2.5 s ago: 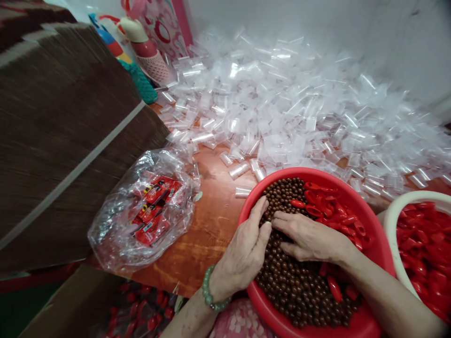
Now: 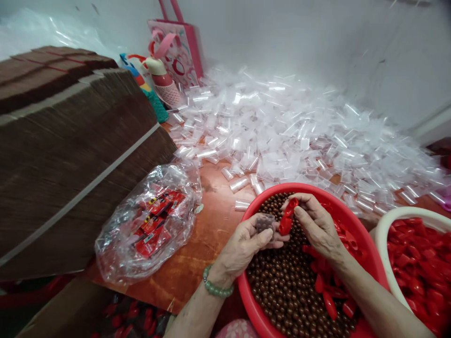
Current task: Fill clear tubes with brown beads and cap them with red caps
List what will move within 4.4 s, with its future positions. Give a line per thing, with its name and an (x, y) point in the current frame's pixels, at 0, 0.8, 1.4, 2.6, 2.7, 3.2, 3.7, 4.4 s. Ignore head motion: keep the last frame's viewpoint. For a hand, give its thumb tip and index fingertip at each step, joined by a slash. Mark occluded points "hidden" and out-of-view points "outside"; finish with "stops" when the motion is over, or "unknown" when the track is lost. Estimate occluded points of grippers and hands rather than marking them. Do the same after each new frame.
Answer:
clear plastic tube: (265, 224) (259, 220) (273, 232) (268, 234) (268, 235) (267, 234) (264, 235) (261, 237)
red cap: (285, 224) (273, 224) (284, 218) (268, 220) (267, 221) (265, 220) stops
left hand: (276, 233)/(277, 227) (271, 224)/(271, 217) (278, 237)/(284, 230) (276, 232)/(284, 231) (276, 233)/(284, 233) (276, 229)/(285, 227) (274, 228)/(281, 227) (259, 214)/(276, 236)
right hand: (297, 209)/(290, 201) (283, 230)/(267, 221) (287, 222)/(282, 212) (267, 241)/(265, 211) (267, 243)/(264, 213) (268, 243)/(264, 212) (264, 243)/(260, 212) (258, 244)/(259, 209)

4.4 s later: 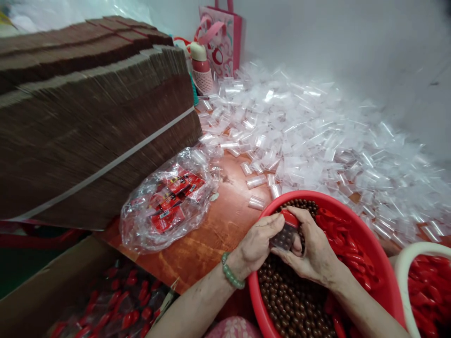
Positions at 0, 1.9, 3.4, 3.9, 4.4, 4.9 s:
clear plastic tube: (256, 204) (256, 204) (280, 243) (280, 243) (280, 243) (298, 249)
right hand: (277, 245)/(286, 210) (301, 232)/(297, 222) (291, 251)/(280, 235) (301, 242)/(288, 238) (288, 255)/(278, 244) (306, 268)/(291, 260)

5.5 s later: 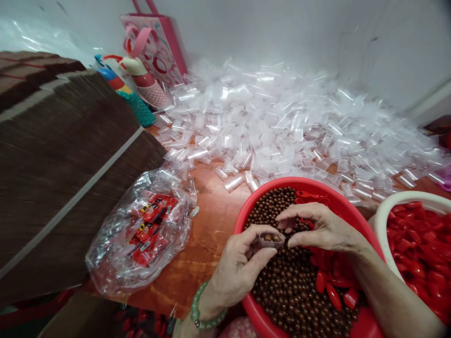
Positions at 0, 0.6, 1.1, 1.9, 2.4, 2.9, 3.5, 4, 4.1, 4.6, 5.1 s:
clear plastic tube: (270, 241) (270, 237) (273, 232) (261, 220) (264, 219) (266, 220) (266, 228) (273, 245) (275, 246) (271, 244) (269, 240)
red cap: hidden hidden hidden hidden hidden hidden hidden (304, 242) (298, 244) (296, 249) (293, 235)
left hand: (274, 246)/(279, 234) (283, 251)/(282, 228) (282, 244)/(282, 226) (271, 228)/(270, 216) (258, 219)/(267, 210) (265, 221)/(271, 212) (281, 235)/(275, 225) (296, 251)/(282, 243) (299, 256)/(283, 247) (290, 248)/(279, 240) (288, 248)/(282, 242)
right hand: (288, 245)/(276, 224) (284, 242)/(274, 231) (279, 241)/(283, 228) (289, 252)/(277, 218) (314, 239)/(306, 238) (305, 234)/(299, 229) (308, 242)/(305, 245) (321, 224)/(315, 217) (319, 228)/(312, 222) (303, 242)/(290, 231) (298, 241)/(290, 228)

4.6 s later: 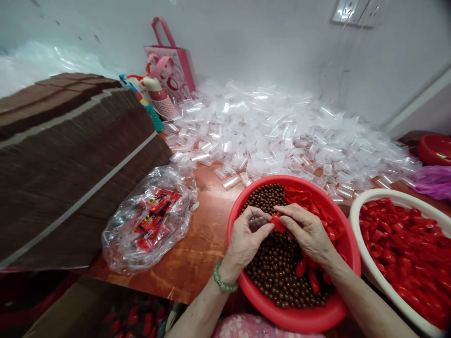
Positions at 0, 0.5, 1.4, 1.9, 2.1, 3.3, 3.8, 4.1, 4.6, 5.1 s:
clear plastic tube: (259, 223) (257, 221) (257, 228) (255, 224) (256, 224) (257, 231) (218, 260) hidden hidden hidden
red cap: (278, 223) (276, 214) (259, 219) (255, 215) (257, 215) (257, 218) (220, 250) hidden hidden hidden
clear plastic tube: (232, 181) (232, 181) (232, 181) (232, 181) (232, 181) (232, 181) (232, 181) (232, 181) (233, 180) (222, 189)
left hand: (273, 224)/(265, 219) (272, 225)/(268, 221) (274, 232)/(268, 239) (271, 224)/(276, 233) (271, 226)/(275, 239) (253, 208)/(261, 222) (213, 237)/(233, 245) unknown
right hand: (283, 217)/(273, 211) (280, 218)/(274, 210) (265, 227)/(256, 219) (256, 240)/(251, 206) (258, 240)/(253, 205) (263, 236)/(254, 208) (255, 244)/(247, 216) (276, 217)/(272, 205) (280, 213)/(278, 206) (274, 214)/(267, 204)

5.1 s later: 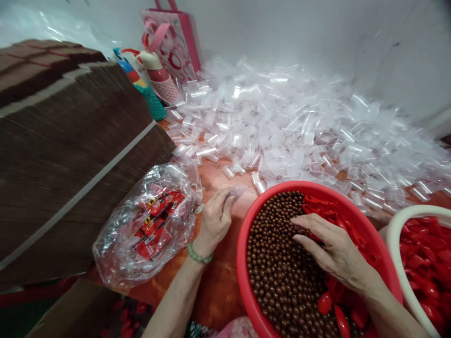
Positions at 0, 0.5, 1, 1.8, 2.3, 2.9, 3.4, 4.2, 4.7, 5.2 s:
clear plastic tube: (236, 192) (291, 247) (290, 229) (277, 238) (295, 234) (288, 234) (282, 235) (281, 233) (282, 239) (281, 237)
clear plastic tube: (232, 195) (275, 256) (264, 239) (265, 227) (284, 241) (295, 264) (291, 263) (286, 263) stops
left hand: (234, 198)/(238, 194) (282, 265)/(282, 235) (260, 243)/(267, 233) (264, 226)/(268, 215) (286, 244)/(285, 218) (293, 245)/(296, 228) (291, 241)/(292, 235) (290, 241)/(291, 239) (296, 253)/(293, 243) (288, 249)/(291, 242)
right hand: (298, 237)/(290, 223) (300, 243)/(293, 239) (298, 232)/(284, 222) (277, 252)/(269, 236) (299, 253)/(287, 228) (293, 254)/(280, 226) (289, 244)/(283, 228) (284, 244)/(297, 242) (284, 250)/(302, 248) (283, 246)/(301, 247)

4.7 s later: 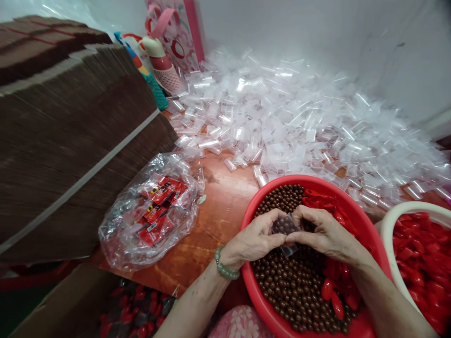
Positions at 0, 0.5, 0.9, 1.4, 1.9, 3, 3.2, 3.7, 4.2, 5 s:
clear plastic tube: (284, 226) (282, 226) (277, 220) (280, 229) (286, 241) (281, 239) (279, 237) (279, 233) (284, 245) (282, 243)
clear plastic tube: (289, 248) (288, 247) (290, 236) (297, 230) (294, 230) (293, 229) (289, 226) (285, 226) (281, 225) hidden
red cap: hidden hidden hidden hidden (310, 232) (299, 240) (297, 243) (303, 233) (291, 235) (280, 228)
left hand: (298, 238)/(294, 230) (289, 236)/(292, 230) (291, 227)/(290, 221) (293, 236)/(287, 226) (308, 251)/(299, 242) (303, 245)/(299, 242) (299, 243)/(298, 240) (300, 246)/(297, 235) (306, 258)/(304, 258) (298, 247)/(295, 263)
right hand: (285, 236)/(302, 235) (285, 232)/(301, 235) (307, 243)/(296, 229) (327, 249)/(318, 250) (316, 234)/(308, 226) (310, 235)/(304, 218) (307, 242)/(298, 222) (306, 241)/(298, 220) (298, 239)/(287, 230) (276, 267)/(278, 220)

